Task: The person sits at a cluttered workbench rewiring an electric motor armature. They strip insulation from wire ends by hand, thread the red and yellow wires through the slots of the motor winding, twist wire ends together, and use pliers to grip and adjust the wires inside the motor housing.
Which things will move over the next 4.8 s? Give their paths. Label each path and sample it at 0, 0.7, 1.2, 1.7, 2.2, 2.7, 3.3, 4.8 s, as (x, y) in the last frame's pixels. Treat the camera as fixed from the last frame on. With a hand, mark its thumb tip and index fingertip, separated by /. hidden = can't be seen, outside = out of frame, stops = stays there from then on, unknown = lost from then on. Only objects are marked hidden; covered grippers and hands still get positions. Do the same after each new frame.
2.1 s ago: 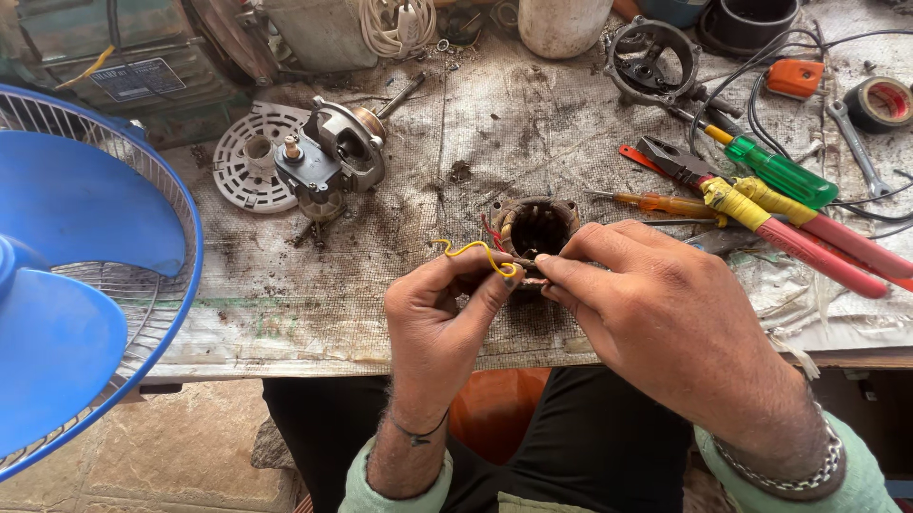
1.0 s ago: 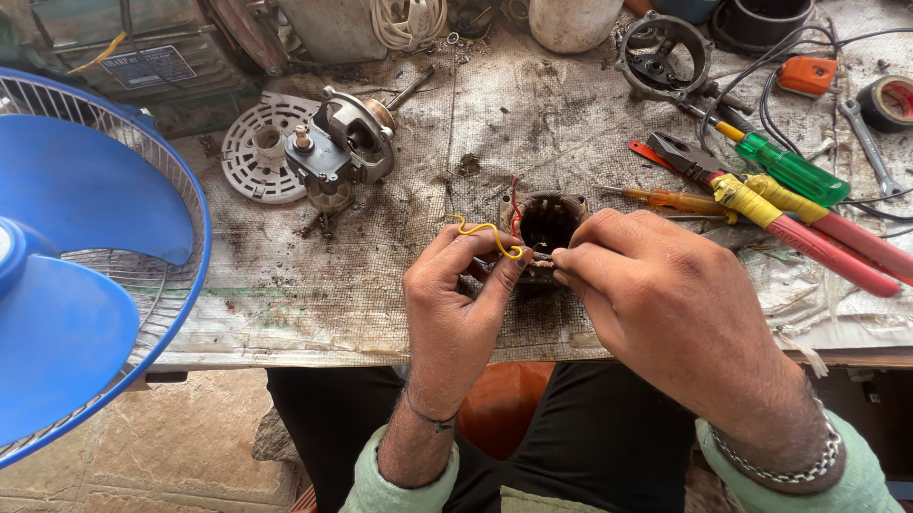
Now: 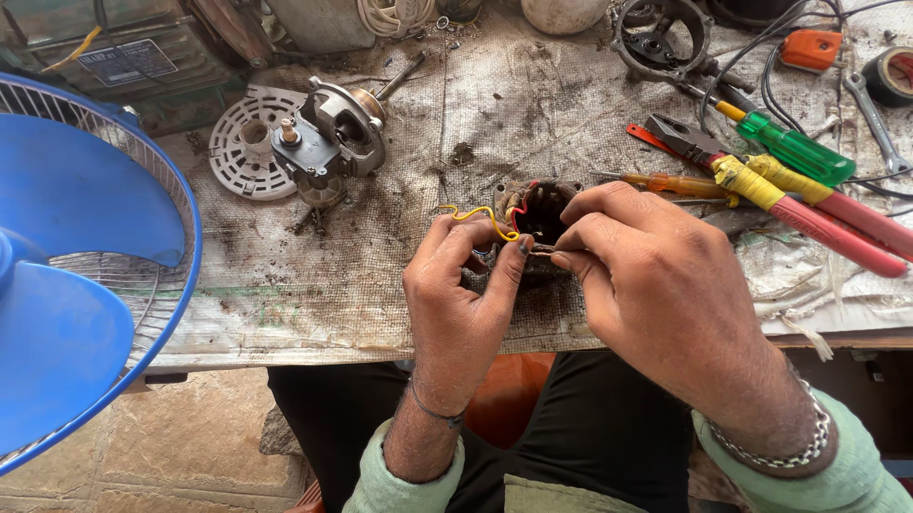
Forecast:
motor stator with red and yellow wires: (541, 225) (535, 232) (538, 231) (536, 231) (535, 230) (533, 231) (527, 234) (533, 242)
left hand: (526, 241)/(508, 231) (506, 236)/(494, 236) (511, 274)/(535, 241) (507, 272)/(534, 250) (509, 269)/(536, 246) (526, 281)/(532, 252) (531, 274)/(530, 255) (532, 290)/(532, 266)
right hand: (563, 258)/(570, 249) (554, 258)/(547, 244) (566, 259)/(559, 242) (585, 275)/(570, 252) (594, 273)/(591, 250) (577, 278)/(585, 256) (570, 277)/(553, 255) (571, 313)/(558, 275)

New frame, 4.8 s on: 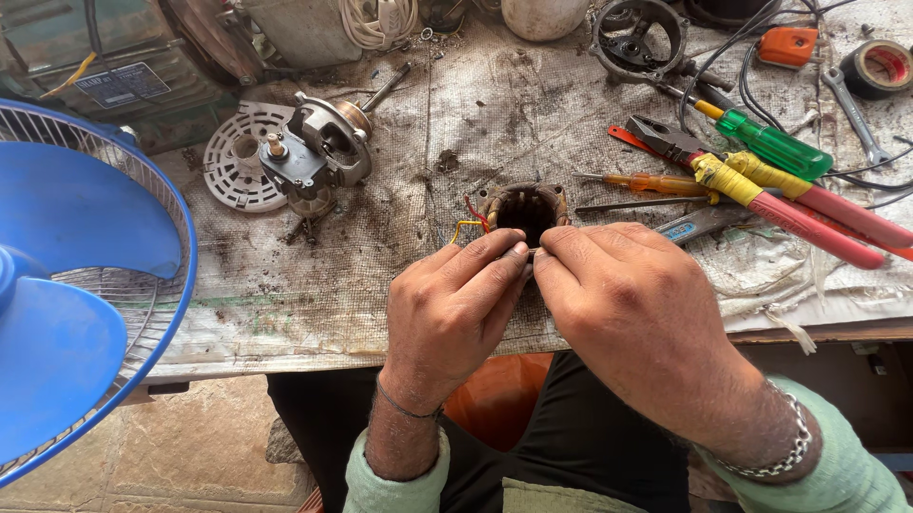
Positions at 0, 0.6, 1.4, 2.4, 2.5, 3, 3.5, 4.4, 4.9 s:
motor stator with red and yellow wires: (524, 224) (510, 222) (477, 209) (476, 212) (477, 212) (480, 215) (485, 223) stops
left hand: (525, 270)/(523, 246) (507, 275)/(508, 250) (454, 266)/(471, 234) (451, 280)/(469, 240) (451, 281)/(469, 240) (460, 273)/(473, 239) (468, 270)/(482, 237) (461, 297)/(451, 288) (467, 280)/(452, 266)
right hand: (562, 289)/(548, 254) (535, 294)/(540, 283) (505, 279)/(503, 263) (461, 282)/(478, 261) (463, 284)/(477, 261) (478, 287)/(493, 267) (503, 277)/(500, 249) (512, 271)/(509, 247) (512, 272)/(510, 248)

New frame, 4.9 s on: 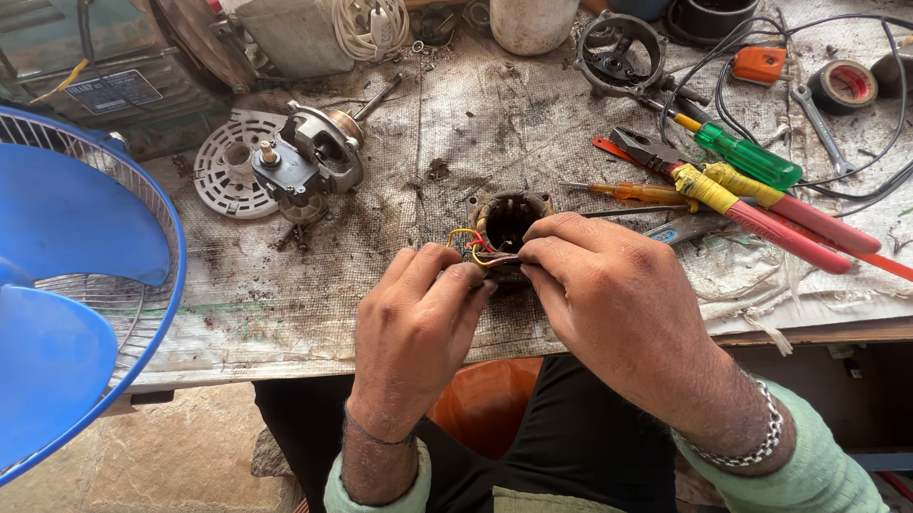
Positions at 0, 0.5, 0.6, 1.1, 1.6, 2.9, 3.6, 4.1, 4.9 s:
left hand: (488, 286)/(476, 273) (486, 281)/(482, 265) (483, 279)/(477, 267) (490, 268)/(474, 265) (492, 272)/(474, 289) (403, 273)/(374, 295) (494, 276)/(481, 256) (484, 277)/(473, 268) (485, 279)/(473, 282)

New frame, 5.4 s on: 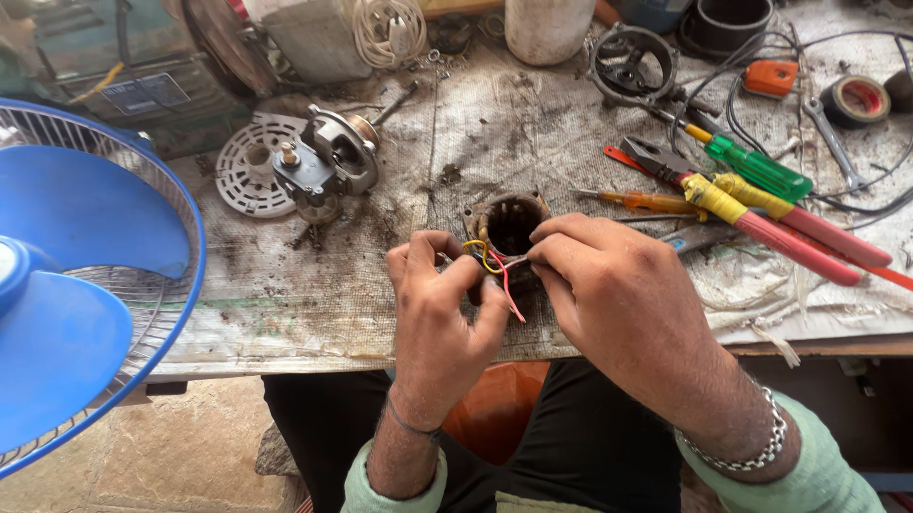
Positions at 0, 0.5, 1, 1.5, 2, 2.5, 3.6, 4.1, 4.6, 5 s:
motor stator with red and yellow wires: (509, 239) (534, 224) (539, 224) (541, 225) (543, 229) (543, 231) (542, 229) (540, 223) (534, 220) (534, 218)
left hand: (492, 283)/(480, 287) (526, 274)/(509, 268) (520, 281)/(517, 262) (520, 276)/(517, 267) (527, 277)/(518, 275) (528, 282)/(522, 271) (529, 277)/(519, 268) (531, 274)/(521, 270) (530, 273)/(520, 267) (520, 267)/(516, 252)
right hand: (542, 273)/(540, 258) (563, 258)/(565, 244) (570, 256)/(571, 243) (569, 258)/(572, 245) (573, 261)/(574, 248) (574, 266)/(577, 251) (571, 262)/(575, 248) (559, 257)/(570, 249) (560, 247)/(567, 237) (555, 249)/(567, 238)

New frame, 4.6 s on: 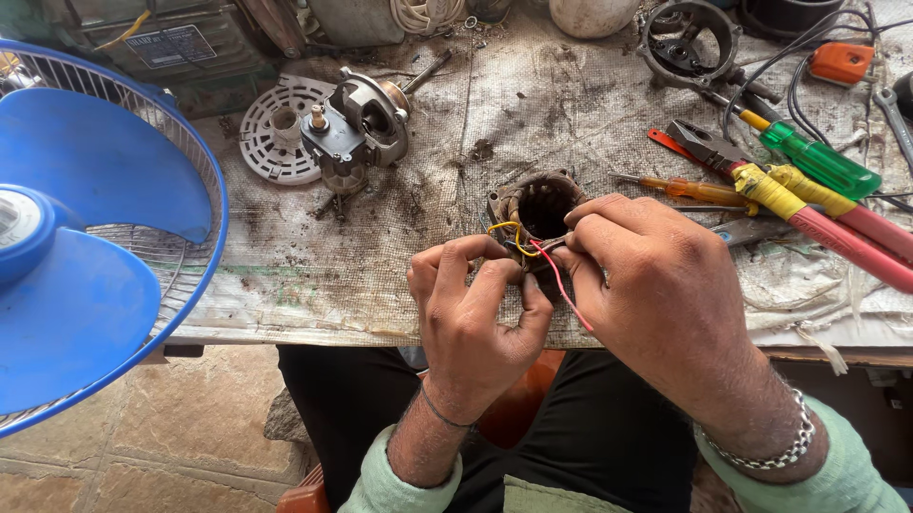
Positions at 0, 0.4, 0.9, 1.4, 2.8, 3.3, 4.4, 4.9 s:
motor stator with red and yellow wires: (541, 219) (540, 218) (539, 217) (539, 217) (558, 215) (572, 194) (570, 182) (572, 154)
left hand: (531, 280)/(520, 272) (520, 273)/(516, 256) (525, 278)/(518, 262) (524, 275)/(517, 257) (544, 278)/(547, 259) (580, 253)/(571, 250) (582, 259)/(562, 233) (581, 240)/(499, 107)
right hand: (567, 255)/(577, 244) (561, 256)/(577, 245) (561, 257)/(579, 247) (560, 255)/(578, 245) (577, 249)/(593, 240) (598, 227)/(611, 216) (597, 210)/(612, 194) (604, 197)/(614, 161)

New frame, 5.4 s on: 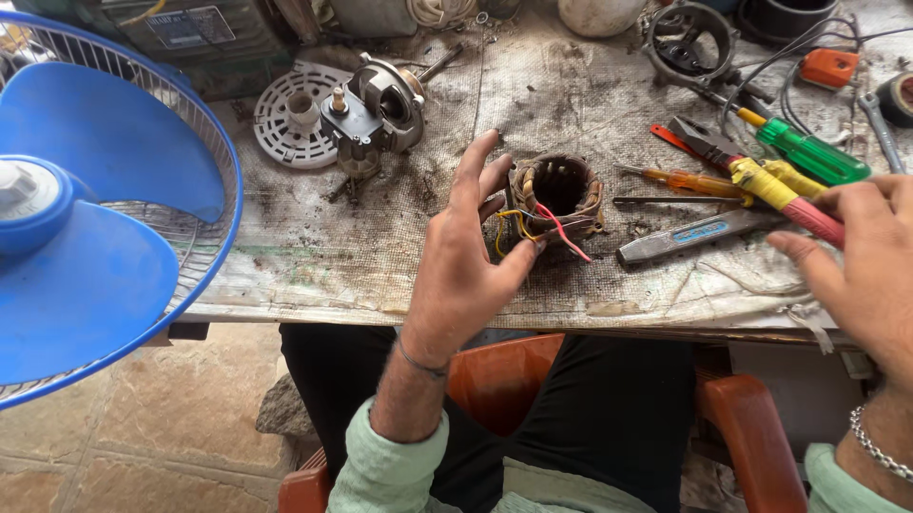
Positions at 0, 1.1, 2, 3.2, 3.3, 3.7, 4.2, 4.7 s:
motor stator with red and yellow wires: (555, 200) (553, 193) (544, 183) (550, 157) (550, 158) (547, 154) (555, 162) (549, 156)
pliers with red and yellow handles: (779, 185) (835, 164) outside (721, 273) (699, 281) (671, 294) (672, 297) (645, 275)
left hand: (533, 240)/(483, 130) (507, 202)/(521, 155) (488, 244)/(469, 232) (517, 199)/(507, 164) (509, 202)/(504, 172) (536, 203)/(507, 171) (525, 196)/(520, 198) (510, 191)/(503, 174)
right hand: (769, 232)/(825, 210) (911, 249)/(835, 251) (876, 325)/(836, 327) (727, 377)/(723, 327) (714, 379)/(697, 312) (716, 381)/(690, 328) (729, 378)/(696, 321) (707, 356)/(671, 315)

